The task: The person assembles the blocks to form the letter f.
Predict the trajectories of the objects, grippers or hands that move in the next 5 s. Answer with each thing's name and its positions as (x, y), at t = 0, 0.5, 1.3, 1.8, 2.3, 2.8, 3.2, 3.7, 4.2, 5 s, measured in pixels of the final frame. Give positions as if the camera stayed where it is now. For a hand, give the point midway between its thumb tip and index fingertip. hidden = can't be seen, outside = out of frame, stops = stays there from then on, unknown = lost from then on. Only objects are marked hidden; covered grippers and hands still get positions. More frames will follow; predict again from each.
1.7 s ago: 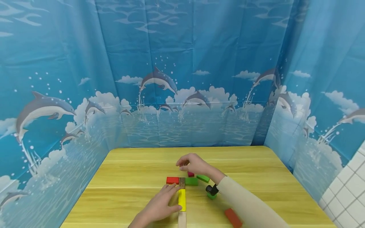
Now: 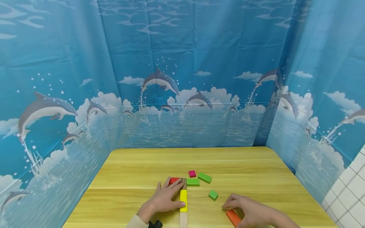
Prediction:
orange rectangular block: (233, 218) (234, 218) (228, 207) (214, 187) (199, 175) (191, 171) (187, 168) (185, 168) (185, 172) (183, 173)
right hand: (233, 217) (234, 221) (231, 207) (216, 186) (200, 175) (194, 171) (190, 168) (188, 168) (188, 172) (188, 171)

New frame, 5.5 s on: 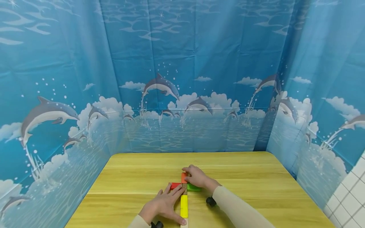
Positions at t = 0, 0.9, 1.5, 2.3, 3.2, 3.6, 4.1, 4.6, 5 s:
long green block: (205, 182) (205, 182) (205, 182) (204, 182) (204, 180) (203, 179) (203, 177) (201, 173) (199, 168)
right hand: (189, 174) (203, 170) (209, 176) (210, 182) (210, 181) (210, 177) (209, 173) (207, 170) (205, 165)

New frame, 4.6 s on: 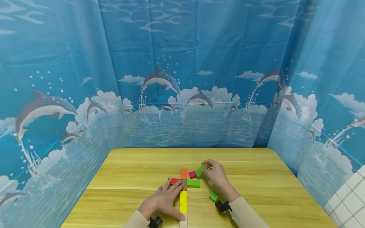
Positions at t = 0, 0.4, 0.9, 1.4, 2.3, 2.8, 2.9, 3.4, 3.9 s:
long green block: (201, 170) (199, 165) (196, 161) (192, 162) (189, 164) stops
right hand: (207, 167) (206, 161) (202, 157) (198, 158) (195, 160) (194, 161) (194, 161) (194, 161) (197, 160)

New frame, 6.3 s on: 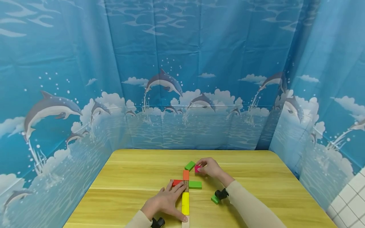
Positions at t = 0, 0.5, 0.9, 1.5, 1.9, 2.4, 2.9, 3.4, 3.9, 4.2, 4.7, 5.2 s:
right hand: (203, 167) (205, 163) (204, 162) (204, 161) (204, 161) (203, 161) (204, 158) (207, 159) (211, 163) (215, 166) (221, 175) (221, 188)

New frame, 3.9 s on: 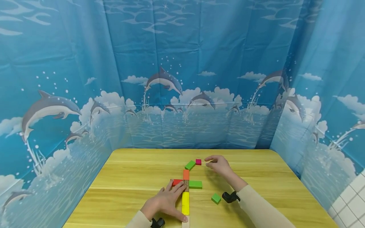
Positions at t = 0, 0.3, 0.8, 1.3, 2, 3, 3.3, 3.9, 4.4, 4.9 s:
small green block: (216, 199) (216, 199) (216, 199) (216, 199) (216, 198) (217, 195) (217, 194) (216, 188) (215, 181) (212, 173)
right hand: (211, 163) (215, 166) (221, 175) (221, 188) (219, 198) (220, 196) (220, 194) (219, 189) (218, 182) (216, 174)

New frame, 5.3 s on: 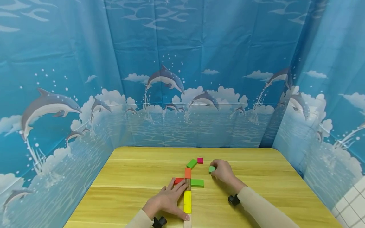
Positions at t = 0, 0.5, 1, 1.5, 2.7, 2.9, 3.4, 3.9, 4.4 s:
small green block: (212, 169) (210, 164) (208, 162) stops
right hand: (216, 170) (214, 165) (212, 162) (211, 161) (212, 162) (214, 164) (220, 171) (219, 184) (217, 198)

